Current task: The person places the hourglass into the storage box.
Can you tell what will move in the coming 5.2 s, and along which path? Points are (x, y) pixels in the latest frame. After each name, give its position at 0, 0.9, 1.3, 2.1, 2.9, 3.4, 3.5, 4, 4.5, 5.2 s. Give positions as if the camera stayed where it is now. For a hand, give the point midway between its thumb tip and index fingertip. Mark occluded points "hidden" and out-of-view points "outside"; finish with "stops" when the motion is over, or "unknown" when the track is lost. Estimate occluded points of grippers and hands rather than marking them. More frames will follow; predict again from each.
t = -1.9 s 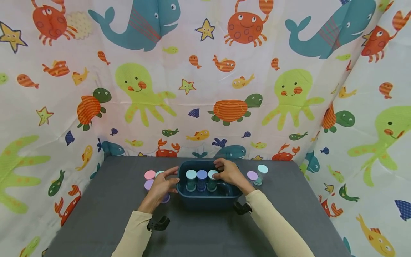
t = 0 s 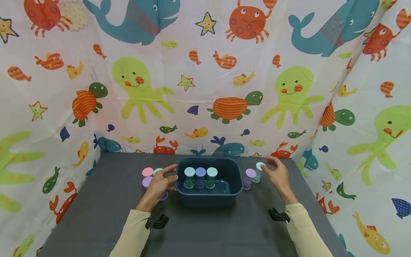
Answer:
mint green hourglass: (258, 172) (258, 172) (259, 171) (263, 172) (267, 165) (262, 161) (260, 160) (251, 159) (238, 163) (218, 171)
right hand: (264, 160) (263, 163) (262, 165) (265, 164) (269, 158) (264, 154) (263, 154) (254, 153) (241, 156) (220, 165)

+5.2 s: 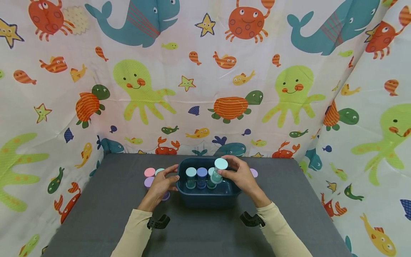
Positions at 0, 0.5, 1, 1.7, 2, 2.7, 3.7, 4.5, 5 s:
mint green hourglass: (219, 171) (205, 177) (197, 183) (191, 186) (190, 190) stops
right hand: (221, 164) (206, 172) (198, 179) (192, 184) (191, 188) (190, 188) (210, 166) (242, 159) (257, 162)

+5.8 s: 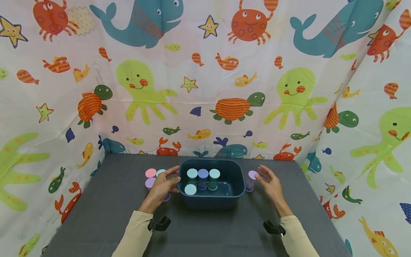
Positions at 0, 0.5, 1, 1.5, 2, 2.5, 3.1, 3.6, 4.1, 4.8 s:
purple hourglass: (251, 181) (252, 181) (252, 181) (253, 178) (256, 169) (253, 164) (238, 165) (231, 168) (223, 174) (208, 185)
right hand: (258, 169) (254, 172) (253, 174) (255, 170) (257, 161) (254, 155) (239, 157) (232, 160) (223, 166) (209, 181)

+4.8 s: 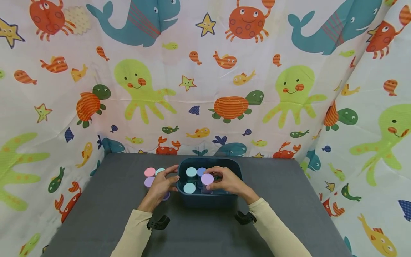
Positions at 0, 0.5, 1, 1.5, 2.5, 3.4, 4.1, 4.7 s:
right hand: (207, 180) (204, 184) (203, 187) (203, 188) (207, 176) (240, 160) (244, 169) (242, 171)

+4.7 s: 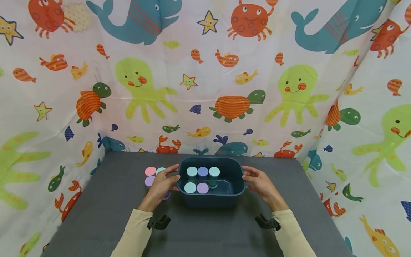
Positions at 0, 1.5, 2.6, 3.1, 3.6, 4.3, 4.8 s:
left hand: (182, 170) (155, 168) (153, 179) (154, 180) (155, 180) (145, 180) (141, 179)

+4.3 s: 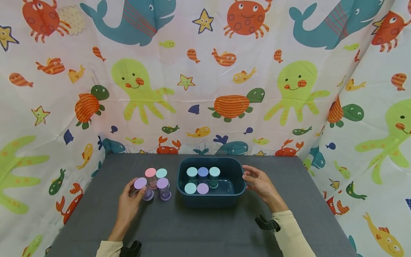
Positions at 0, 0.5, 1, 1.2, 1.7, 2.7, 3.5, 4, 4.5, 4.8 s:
purple hourglass: (144, 189) (142, 186) (143, 177) (149, 173) (170, 167) (208, 171) (223, 182) (227, 185) (229, 189) (230, 189)
left hand: (145, 182) (140, 180) (141, 172) (146, 169) (168, 162) (209, 165) (227, 177) (231, 182) (232, 187) (232, 188)

